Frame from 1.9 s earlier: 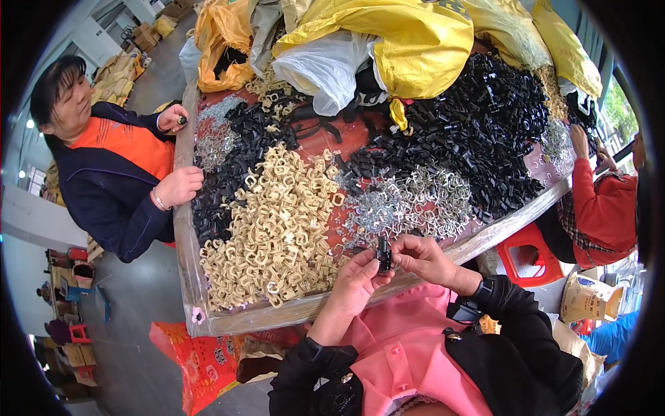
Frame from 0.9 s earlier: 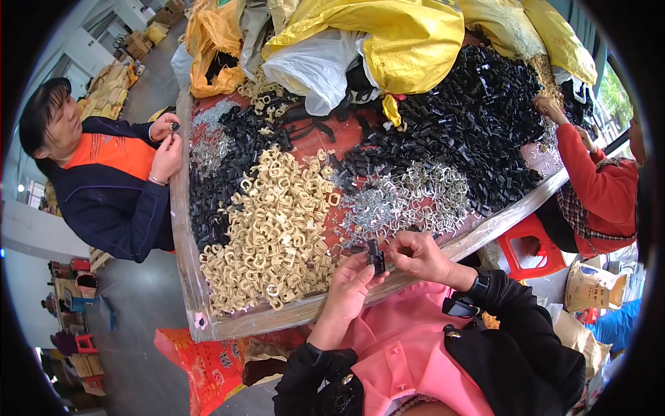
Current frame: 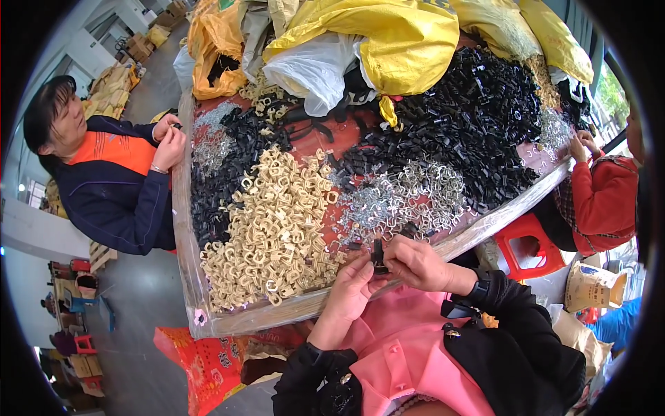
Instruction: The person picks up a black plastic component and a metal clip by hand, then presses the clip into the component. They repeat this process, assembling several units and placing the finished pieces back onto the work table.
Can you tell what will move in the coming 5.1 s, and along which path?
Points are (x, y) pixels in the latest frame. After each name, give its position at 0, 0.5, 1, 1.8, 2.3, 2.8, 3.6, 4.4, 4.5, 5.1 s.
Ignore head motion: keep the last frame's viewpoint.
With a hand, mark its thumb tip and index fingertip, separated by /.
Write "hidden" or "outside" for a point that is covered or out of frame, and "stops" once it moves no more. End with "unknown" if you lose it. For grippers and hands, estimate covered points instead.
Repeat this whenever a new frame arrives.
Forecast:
small black plastic component: (379, 255) (381, 255) (379, 256) (333, 247) (343, 245) (365, 256) (353, 256) (335, 248) (336, 249) (359, 246)
beige plastic ring piece: hidden hidden hidden hidden (347, 236) (371, 248) (354, 265) (340, 254) (341, 257) hidden
left hand: (369, 263)/(378, 253) (376, 266)/(384, 257) (373, 265)/(379, 255) (328, 257)/(332, 248) (342, 257)/(340, 244) (365, 269)/(361, 249) (351, 267)/(351, 255) (337, 259)/(334, 250) (339, 261)/(336, 252) (355, 259)/(357, 248)
right hand: (390, 263)/(393, 257) (393, 267)/(391, 261) (402, 247)/(402, 238) (342, 199)/(345, 193) (354, 242)/(355, 241) (373, 239)/(373, 242) (375, 254)/(379, 255) (359, 248)/(361, 243) (359, 243)/(362, 240) (366, 261)/(368, 254)

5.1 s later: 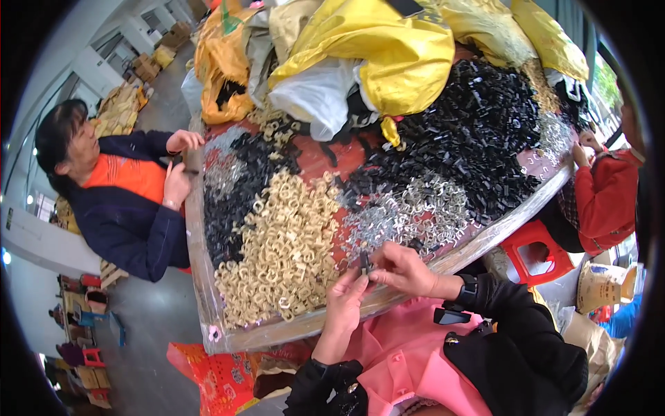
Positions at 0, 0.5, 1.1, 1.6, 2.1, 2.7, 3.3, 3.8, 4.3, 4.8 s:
small black plastic component: (365, 264) (387, 270) (338, 184) (327, 189) (364, 258) (361, 282) (351, 283) (360, 297) hidden hidden
black plastic housing: hidden hidden (349, 123) (346, 176) (380, 255) (380, 279) (368, 280) (381, 299) (386, 294) (391, 288)
left hand: (361, 277)/(363, 267) (378, 273)/(387, 270) (336, 192)/(338, 193) (324, 195)/(324, 195) (358, 258)/(361, 252) (365, 279)/(366, 269) (343, 260)/(362, 251) (383, 301)/(361, 254) (394, 295)/(368, 251) (393, 300)/(367, 249)
right hand: (371, 278)/(373, 272) (400, 274)/(399, 258) (350, 147)/(344, 141) (360, 176)/(349, 158) (396, 255)/(374, 242) (392, 282)/(376, 265) (383, 284)/(365, 262) (385, 315)/(364, 273) (391, 320)/(363, 276) (396, 317)/(370, 263)

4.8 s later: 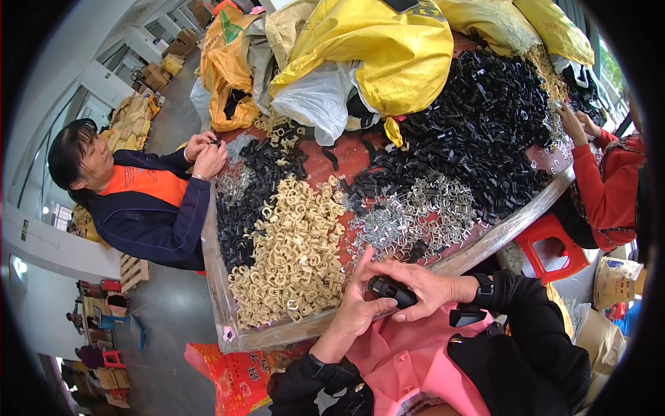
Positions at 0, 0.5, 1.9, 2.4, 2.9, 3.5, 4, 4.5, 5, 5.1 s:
small black plastic component: hidden hidden (377, 250) (365, 271) (383, 275) (381, 279) (392, 268) (398, 276) (404, 271) (401, 268)
left hand: (395, 302)/(372, 251) (393, 297)/(367, 248) (375, 247)/(375, 236) (360, 277)/(364, 271) (394, 280)/(389, 268) (397, 273)/(394, 272) (390, 269)/(397, 260) (388, 273)/(399, 264) (396, 276)/(406, 269) (391, 272)/(400, 267)
right hand: (396, 320)/(371, 266) (390, 313)/(369, 267) (424, 275)/(421, 268) (413, 267)/(412, 263) (402, 277)/(403, 280) (403, 272)/(398, 277) (406, 269)/(409, 268) (409, 281)/(406, 276) (413, 279)/(410, 272) (424, 253)/(424, 244)

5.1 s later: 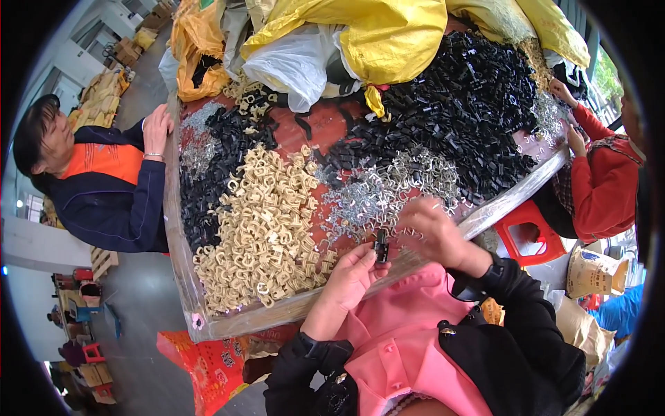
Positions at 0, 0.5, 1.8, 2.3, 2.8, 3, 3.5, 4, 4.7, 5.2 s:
small black plastic component: (381, 248) (374, 244) (376, 248) (382, 251) (381, 250) (363, 242) (304, 236) (329, 237) (350, 250) (350, 250)
beige plastic ring piece: hidden hidden hidden hidden hidden hidden hidden (346, 234) (348, 252) (350, 251)
left hand: (370, 252)/(380, 246) (364, 250)/(375, 243) (363, 254)/(376, 246) (376, 261)/(382, 250) (375, 262)/(383, 254) (359, 253)/(367, 244) (305, 246)/(305, 236) (328, 250)/(332, 240) (339, 259)/(351, 249) (342, 254)/(349, 250)
right hand: (407, 232)/(407, 221) (434, 179)/(439, 177) (398, 253)/(397, 247) (394, 263)/(394, 258) (388, 263)/(396, 252) (393, 261)/(396, 252) (323, 210)/(315, 204) (348, 227)/(348, 230) (356, 253)/(356, 255) (355, 248)/(354, 247)

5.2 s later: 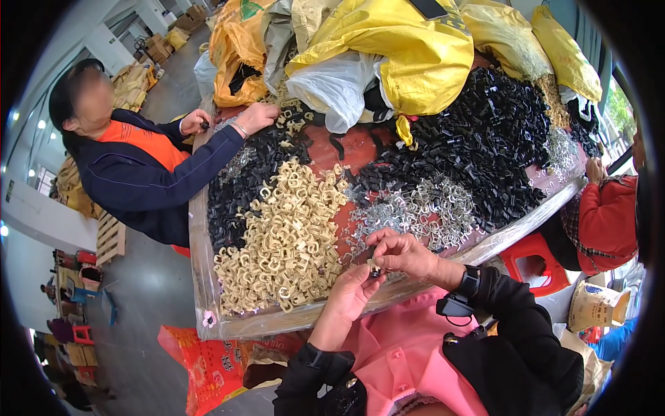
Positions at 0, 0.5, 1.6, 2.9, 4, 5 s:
small black plastic component: (373, 263) (371, 263) (372, 263) (364, 245) (383, 267) (377, 264)
beige plastic ring piece: (373, 264) (371, 259) (371, 265) (368, 250) hidden hidden
left hand: (364, 267)/(371, 264) (360, 263)/(370, 261) (361, 268)/(373, 262) (370, 257)/(368, 244) (375, 265)/(385, 261) (370, 265)/(379, 253)
right hand: (379, 261)/(378, 260) (378, 252)/(372, 247) (378, 261)/(379, 260) (379, 260)/(377, 241) (387, 274)/(386, 256) (385, 267)/(378, 254)

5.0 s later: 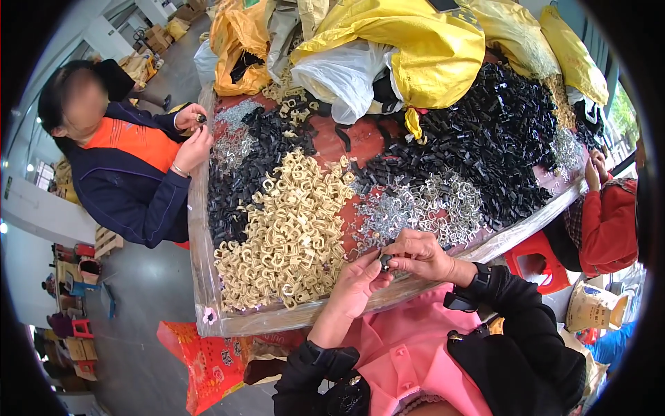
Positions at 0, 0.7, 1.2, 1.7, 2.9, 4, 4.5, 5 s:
small black plastic component: (384, 262) (363, 249) (341, 233) (348, 246) (369, 265) (374, 273) (375, 266) (372, 266)
black plastic housing: hidden hidden (384, 85) (385, 95) (394, 260) (393, 273) (396, 263) (393, 262)
left hand: (378, 263)/(386, 251) (360, 262)/(363, 248) (339, 246)/(339, 233) (342, 256)/(341, 243) (364, 266)/(364, 256) (375, 273)/(376, 262) (376, 266)/(377, 256) (379, 266)/(380, 254)
right hand: (393, 266)/(386, 252) (386, 201)/(379, 186) (381, 110)/(380, 98) (387, 116)/(388, 108) (397, 272)/(386, 246) (399, 278)/(391, 263) (397, 273)/(386, 251) (397, 275)/(389, 253)

